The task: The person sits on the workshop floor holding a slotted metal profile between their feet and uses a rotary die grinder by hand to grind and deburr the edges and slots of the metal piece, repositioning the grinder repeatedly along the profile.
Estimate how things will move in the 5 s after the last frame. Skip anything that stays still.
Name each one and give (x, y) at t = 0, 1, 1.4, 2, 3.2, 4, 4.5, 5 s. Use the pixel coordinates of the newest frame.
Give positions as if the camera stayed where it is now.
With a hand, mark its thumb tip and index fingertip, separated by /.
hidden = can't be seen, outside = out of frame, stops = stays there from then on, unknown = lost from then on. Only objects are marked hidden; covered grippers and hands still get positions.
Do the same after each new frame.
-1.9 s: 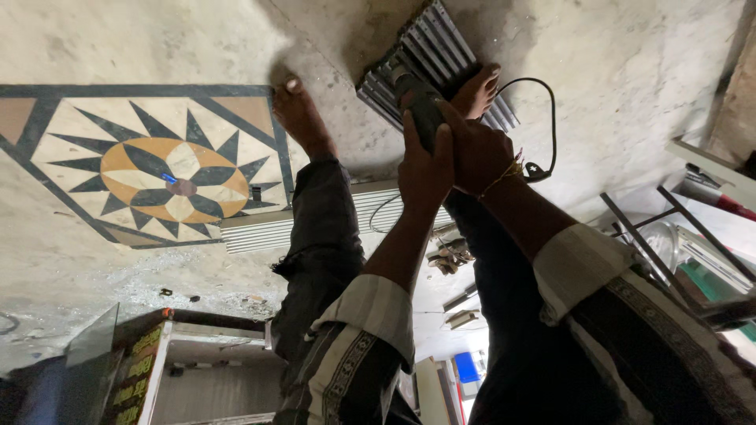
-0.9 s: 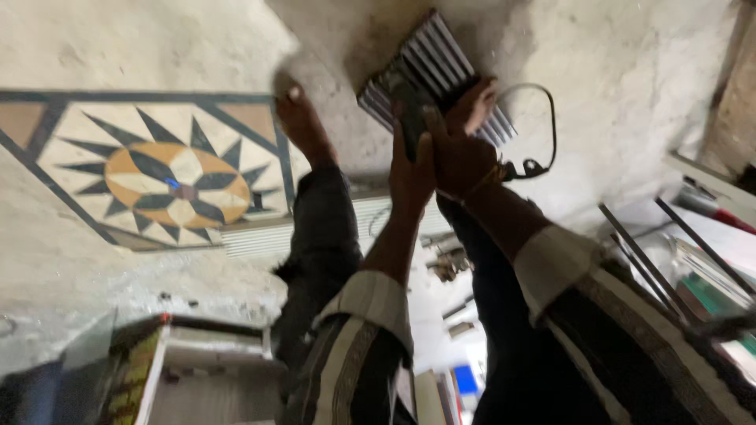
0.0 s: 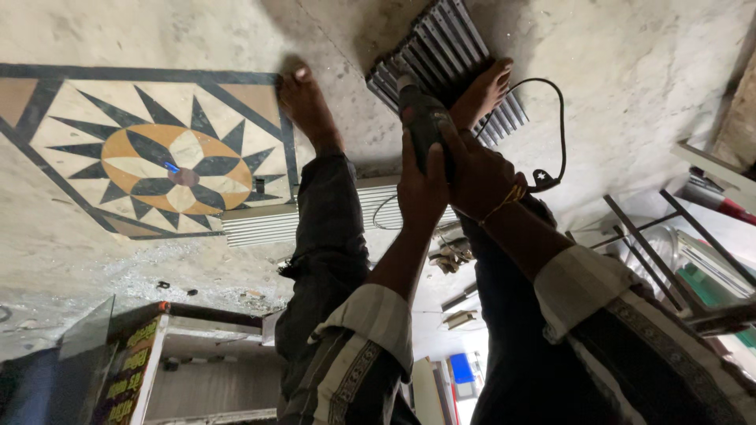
dark teal corded electric drill: (422, 114) (422, 109) (426, 103) (425, 102) (421, 117) (415, 111) (418, 109) (412, 99)
left hand: (437, 147)/(404, 127) (436, 138)/(405, 122) (448, 123)/(411, 111) (443, 122)/(410, 111) (436, 144)/(406, 132) (425, 138)/(397, 125) (437, 133)/(404, 121) (423, 114)/(402, 106)
right hand: (435, 163)/(442, 118) (432, 159)/(446, 112) (442, 149)/(449, 101) (440, 147)/(448, 98) (438, 168)/(445, 118) (428, 158)/(433, 113) (435, 154)/(440, 109) (426, 142)/(429, 93)

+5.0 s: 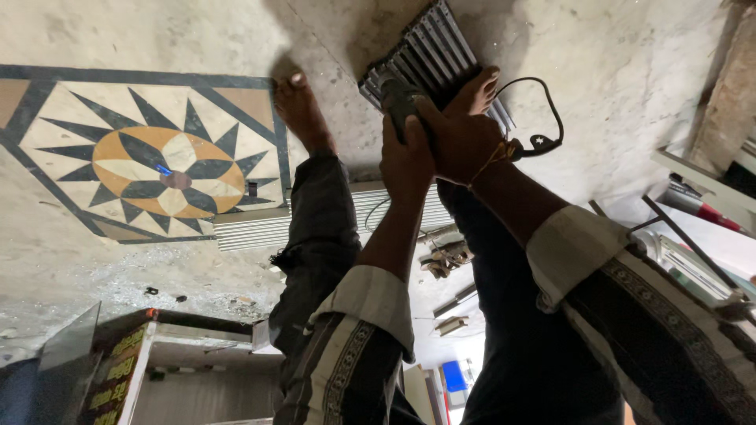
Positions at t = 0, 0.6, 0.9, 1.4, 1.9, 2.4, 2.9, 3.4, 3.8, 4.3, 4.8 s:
dark teal corded electric drill: (402, 104) (402, 105) (402, 104) (403, 106) (406, 122) (398, 121) (396, 118) (396, 115) (395, 114) (396, 116) (399, 123)
left hand: (412, 118)/(392, 111) (402, 122)/(397, 105) (400, 125)/(399, 109) (402, 128)/(396, 111) (409, 146)/(404, 126) (407, 150)/(385, 136) (402, 144)/(381, 133) (405, 139)/(383, 129) (404, 140)/(383, 130) (409, 140)/(385, 132) (410, 149)/(386, 136)
right hand: (415, 146)/(418, 98) (409, 148)/(409, 101) (410, 147)/(408, 101) (415, 153)/(410, 108) (421, 168)/(419, 126) (411, 162)/(414, 125) (403, 158)/(408, 119) (406, 155)/(409, 117) (407, 162)/(412, 117) (410, 160)/(412, 118) (413, 158)/(414, 125)

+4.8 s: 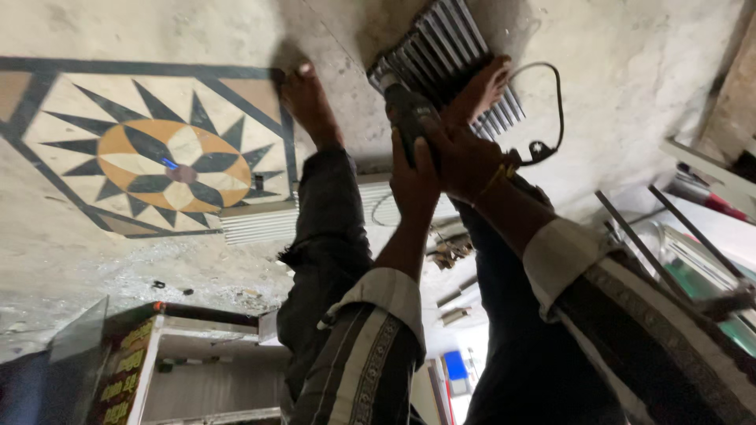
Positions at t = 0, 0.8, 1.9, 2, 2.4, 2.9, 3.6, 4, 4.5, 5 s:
left hand: (421, 140)/(395, 127) (411, 124)/(390, 112) (416, 145)/(391, 135) (414, 146)/(390, 135) (415, 146)/(390, 134) (416, 140)/(391, 131) (427, 127)/(395, 122) (417, 127)/(388, 120) (416, 124)/(392, 117) (416, 150)/(392, 138)
right hand: (424, 150)/(426, 116) (414, 139)/(417, 107) (418, 159)/(420, 122) (418, 161)/(420, 123) (417, 162)/(419, 123) (418, 156)/(419, 116) (424, 155)/(425, 109) (414, 151)/(418, 111) (418, 147)/(424, 111) (425, 169)/(424, 132)

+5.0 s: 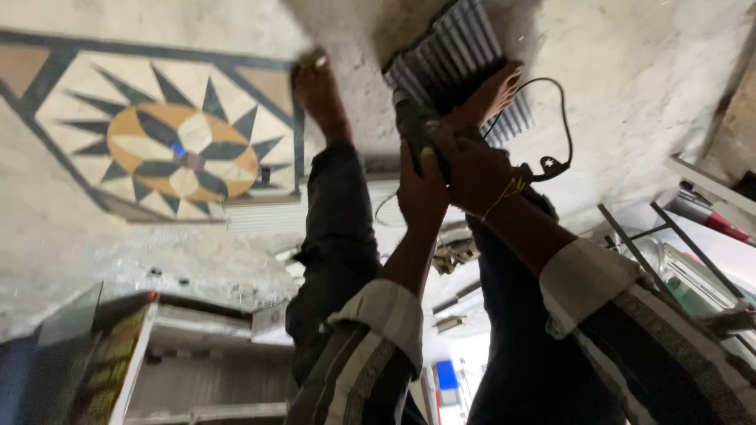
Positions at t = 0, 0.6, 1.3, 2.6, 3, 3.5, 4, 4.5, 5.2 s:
dark teal corded electric drill: (417, 124) (408, 124) (408, 122) (395, 109) (433, 171) (573, 343) outside (357, 405) (389, 366)
left hand: (427, 148)/(402, 136) (419, 147)/(396, 136) (417, 146)/(394, 136) (396, 121)/(386, 108) (440, 198)/(416, 175) (304, 325)/(304, 296) (61, 409)/(51, 353) (421, 423)/(390, 330) outside/(571, 397)
right hand: (434, 168)/(436, 130) (422, 165)/(426, 126) (420, 162)/(424, 124) (404, 137)/(405, 105) (460, 235)/(457, 172) (528, 410)/(586, 368) outside outside/(335, 411) (373, 409)/(372, 377)

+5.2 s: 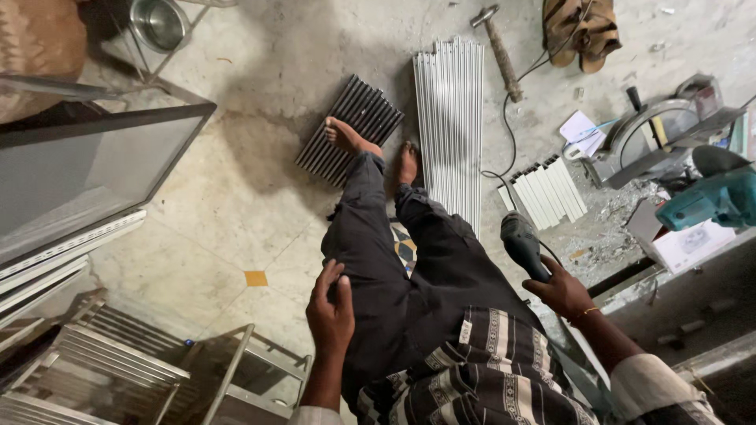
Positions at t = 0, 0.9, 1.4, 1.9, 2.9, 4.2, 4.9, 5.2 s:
dark teal corded electric drill: (522, 246) (418, 175) (408, 149) (408, 144) (410, 142) (411, 137) stops
left hand: (344, 279)/(333, 261) (412, 167)/(399, 164) (412, 153)/(396, 150) (412, 149)/(396, 147) (415, 147)/(397, 146) (409, 139)/(400, 139) stops
right hand: (525, 285)/(542, 259) (434, 218)/(436, 180) (409, 184)/(419, 143) (403, 178)/(417, 140) (409, 178)/(420, 140) (407, 170)/(418, 130) (414, 169)/(424, 132) (416, 167)/(424, 132)

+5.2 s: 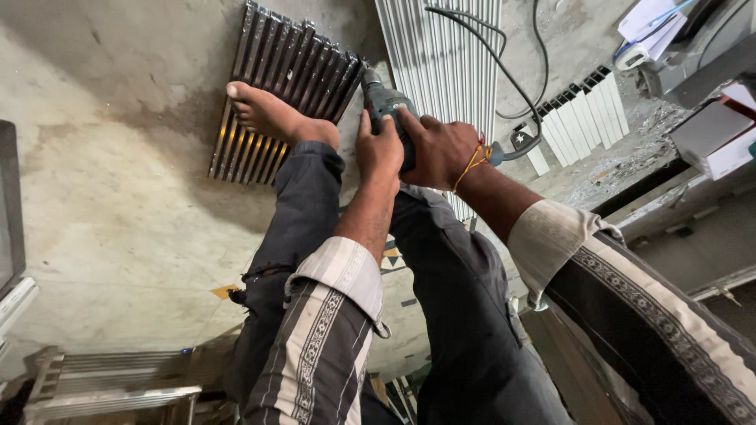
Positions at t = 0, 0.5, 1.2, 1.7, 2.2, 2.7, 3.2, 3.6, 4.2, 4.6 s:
right hand: (403, 179)/(403, 106) (388, 165)/(394, 110) (394, 181)/(396, 112) stops

